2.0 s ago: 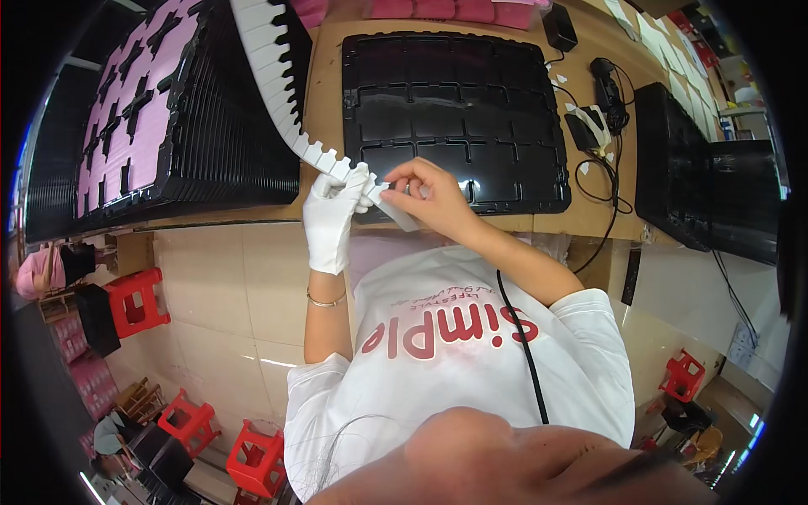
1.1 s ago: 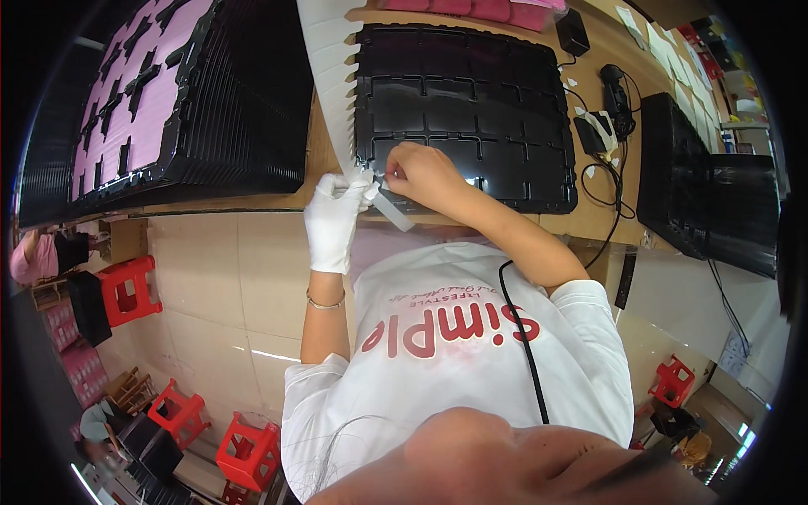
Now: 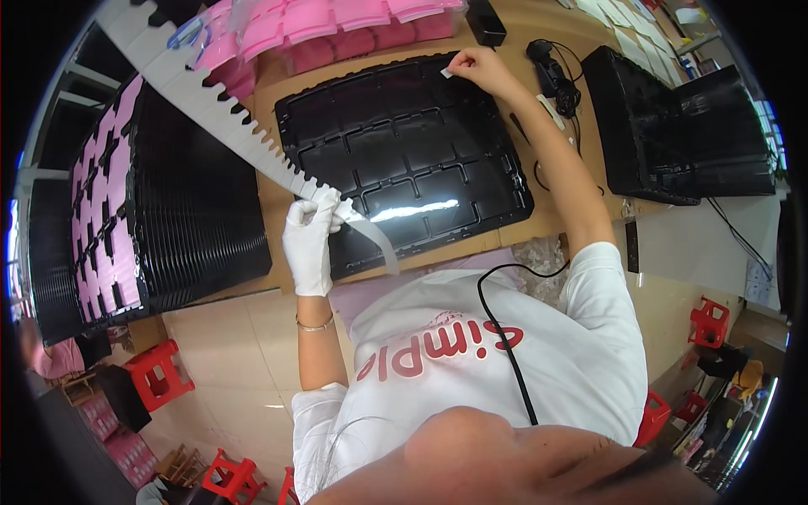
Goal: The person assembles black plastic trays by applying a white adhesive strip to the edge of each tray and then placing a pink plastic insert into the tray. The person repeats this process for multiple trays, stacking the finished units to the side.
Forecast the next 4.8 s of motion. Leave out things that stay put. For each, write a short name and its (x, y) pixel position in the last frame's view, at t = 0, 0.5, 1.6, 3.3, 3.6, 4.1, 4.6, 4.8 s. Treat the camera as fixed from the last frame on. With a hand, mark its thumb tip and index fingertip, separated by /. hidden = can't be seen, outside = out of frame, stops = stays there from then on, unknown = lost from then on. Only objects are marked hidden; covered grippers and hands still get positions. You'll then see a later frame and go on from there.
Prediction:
white notched adhesive strip: (234, 133) (225, 137) (236, 141) (299, 162) (284, 134) stops
pink slotted insert sheet: hidden hidden hidden hidden hidden (341, 10) (335, 42) (354, 48)
small white adhesive tab: (446, 73) (445, 76) (460, 147) hidden hidden hidden hidden hidden
left hand: (331, 196)/(329, 207) (332, 200)/(328, 210) (352, 203)/(347, 210) (408, 237)/(399, 235) (328, 245)/(317, 233) (359, 69)/(345, 76) (231, 95)/(260, 83) (273, 108)/(270, 99)
right hand: (447, 69)/(451, 69) (448, 78)/(453, 74) (462, 138)/(456, 132) (594, 243)/(595, 237) (614, 223)/(616, 220) (353, 13)/(353, 1) (399, 31)/(416, 10) (428, 38)/(429, 34)

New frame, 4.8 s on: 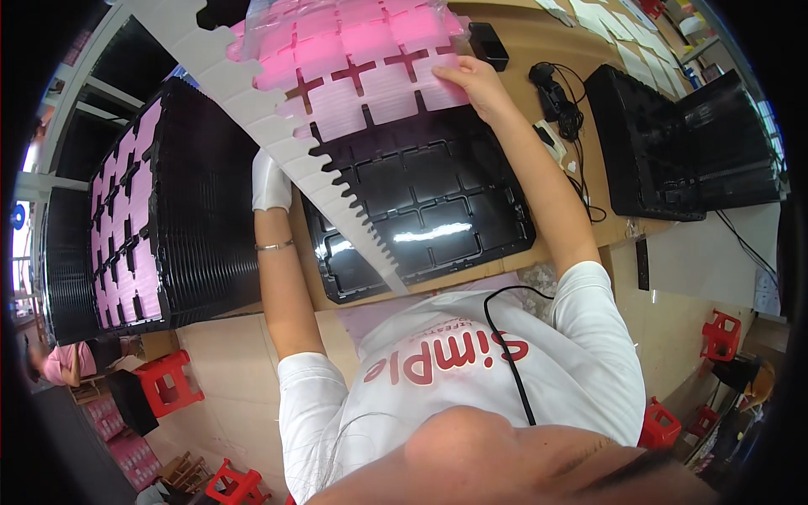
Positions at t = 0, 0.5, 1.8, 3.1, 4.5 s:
white notched adhesive strip: (298, 164) (298, 164) (298, 164) (298, 164) (314, 180)
black plastic tray: (414, 202) (414, 202) (414, 202) (112, 194) (121, 220)
pink slotted insert sheet: (366, 78) (405, 165) (413, 181) (108, 190) (118, 220)
left hand: (289, 135)/(287, 125) (342, 242)/(329, 243) (364, 245)/(361, 219) (66, 301)/(58, 289) (351, 232)/(349, 244)
right hand: (436, 69)/(438, 64) (494, 195)/(501, 181) (496, 214)/(490, 191) (542, 226)/(535, 177) (389, 273)/(391, 267)

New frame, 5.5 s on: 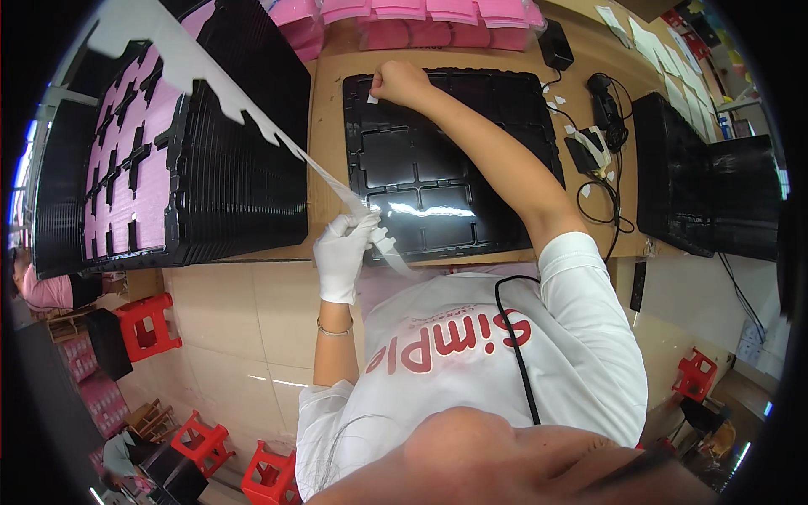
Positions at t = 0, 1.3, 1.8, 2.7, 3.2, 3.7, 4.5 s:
white notched adhesive strip: (284, 139) (311, 107) (302, 121) (308, 184) (311, 188) (394, 178) (376, 187)
small white adhesive tab: hidden (513, 91) (496, 129) hidden hidden hidden hidden
left hand: (370, 217)/(371, 220) (395, 197)/(393, 200) (392, 196)/(392, 200) (355, 229)/(354, 240) (358, 228)/(358, 234) (401, 219)/(401, 220) (416, 220)/(411, 217)
right hand: (375, 95)/(379, 90) (511, 87)/(516, 86) (502, 123)/(501, 124) (382, 228)/(387, 220) (395, 238)/(395, 233) (418, 233)/(420, 227) (540, 210)/(547, 206)

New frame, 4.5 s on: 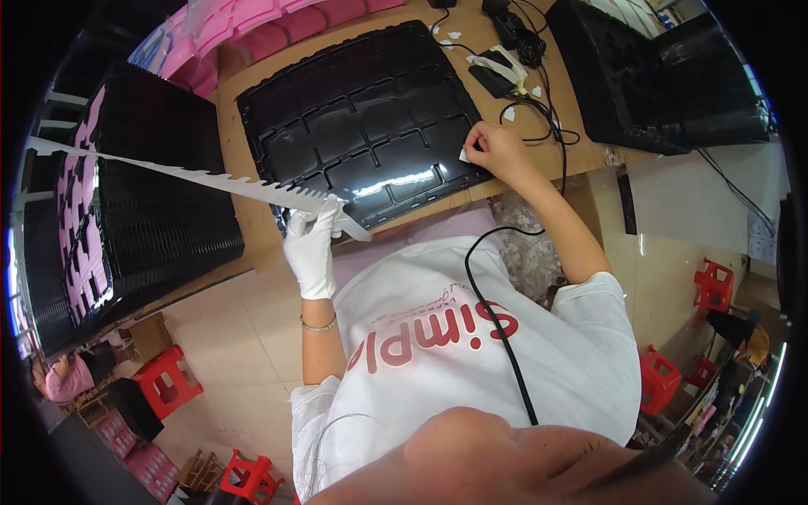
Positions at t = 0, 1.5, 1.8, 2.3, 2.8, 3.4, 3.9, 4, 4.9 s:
white notched adhesive strip: (234, 184) (147, 238) (161, 344) (145, 130) stops
pink slotted insert sheet: hidden outside outside (277, 10) (311, 51) (352, 109) stops
left hand: (329, 201)/(327, 201) (356, 271)/(351, 270) (340, 294)/(330, 288) (213, 151)/(225, 130) (232, 112)/(236, 126) (289, 184)/(281, 189) (262, 161)/(233, 152) (251, 128)/(232, 115) (303, 217)/(295, 202)
right hand: (467, 151)/(473, 145) (308, 8)/outside (311, 3)/outside (333, 7)/outside (406, 47)/(407, 37) (456, 135)/(466, 115) (465, 98)/(478, 74) (442, 62)/(452, 37) (464, 177)/(462, 157)

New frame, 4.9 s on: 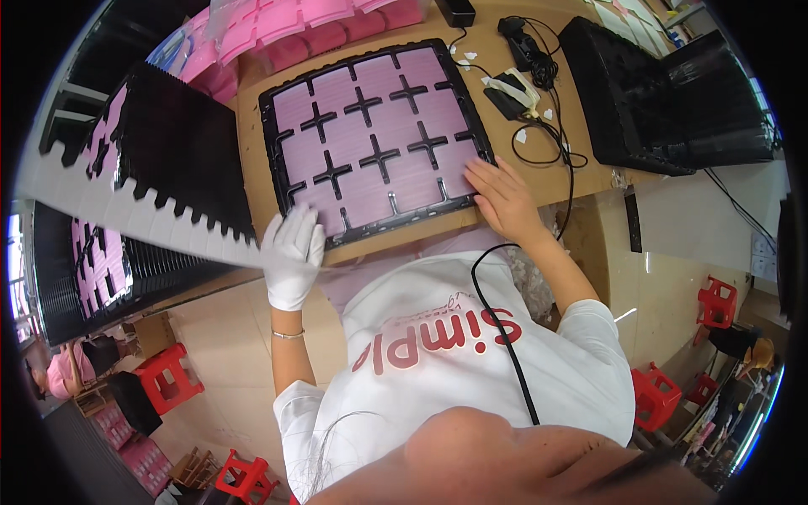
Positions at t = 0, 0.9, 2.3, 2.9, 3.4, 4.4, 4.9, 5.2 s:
white notched adhesive strip: (170, 230) (170, 230) (292, 157) (277, 156) (214, 188) (226, 193) (227, 205) (238, 214)
black plastic tray: (372, 136) (132, 189) (100, 220) stops
pink slotted insert sheet: (371, 133) (128, 181) (97, 221) stops
left hand: (320, 229)/(314, 214) (58, 286)/(36, 285) (334, 218)/(348, 202) (325, 210)/(333, 213) (287, 206)/(296, 207) (290, 208)/(301, 209) (282, 245)/(290, 243) (282, 253)/(287, 251)
right hand: (476, 197)/(475, 179) (503, 195)/(503, 135) (372, 212)/(355, 188) (352, 236)/(354, 229) (310, 181)/(314, 176) (322, 167)/(318, 171) (315, 227)/(310, 217) (324, 238)/(318, 233)

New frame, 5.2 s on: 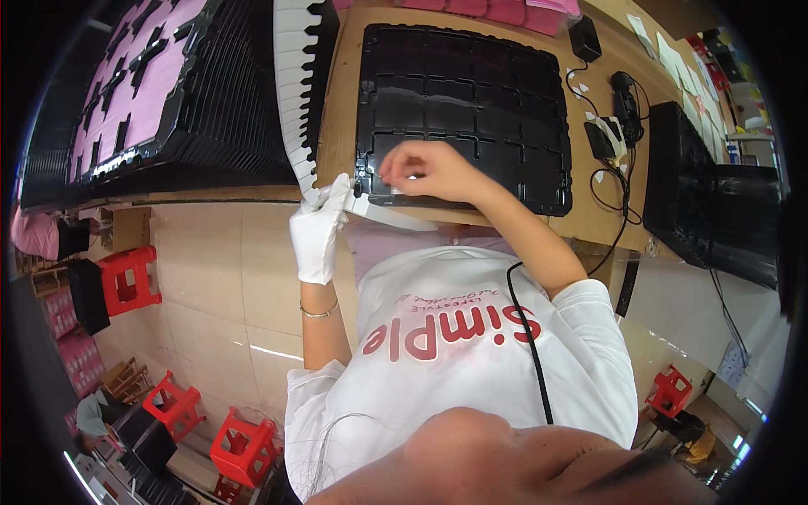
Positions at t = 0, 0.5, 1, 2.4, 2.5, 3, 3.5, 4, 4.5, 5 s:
white notched adhesive strip: (293, 126) (295, 134) (330, 124) (318, 56) (322, 51) (336, 53) (479, 45) outside (499, 2) (533, 12)
small white adhesive tab: hidden hidden hidden (528, 70) (528, 71) (560, 118) hidden hidden hidden hidden
left hand: (344, 184)/(345, 184) (354, 184)/(356, 185) (375, 180)/(371, 188) (408, 137)/(409, 140) (409, 138)/(409, 141) (417, 133)/(419, 140) (491, 115)/(488, 120) (519, 45)/(519, 48) (523, 50)/(528, 54) (543, 39)/(542, 44)
right hand: (398, 186)/(394, 178) (382, 210)/(385, 205) (391, 163)/(397, 156) (533, 68)/(533, 68) (531, 65)/(533, 65) (578, 106)/(577, 109) (525, 165)/(527, 159) (543, 86)/(539, 79) (537, 84)/(529, 73) (532, 73)/(534, 69)

